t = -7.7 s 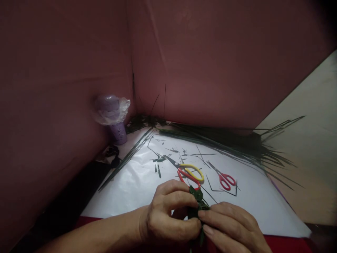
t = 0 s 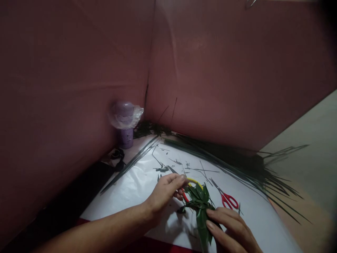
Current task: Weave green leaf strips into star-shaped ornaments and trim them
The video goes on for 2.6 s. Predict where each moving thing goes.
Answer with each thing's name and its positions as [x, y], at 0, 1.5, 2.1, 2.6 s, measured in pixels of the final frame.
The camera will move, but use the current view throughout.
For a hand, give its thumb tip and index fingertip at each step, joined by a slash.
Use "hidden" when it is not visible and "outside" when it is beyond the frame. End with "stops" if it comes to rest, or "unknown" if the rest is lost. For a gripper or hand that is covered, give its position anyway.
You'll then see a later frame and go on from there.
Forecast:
woven green leaf ornament: [202, 207] [209, 204] [212, 190] [199, 192]
left hand: [185, 176]/[190, 184] [189, 190]/[202, 198] [188, 179]/[184, 194] [196, 199]/[198, 183]
right hand: [214, 235]/[208, 225] [223, 236]/[212, 225] [221, 190]/[223, 189] [206, 193]/[206, 195]

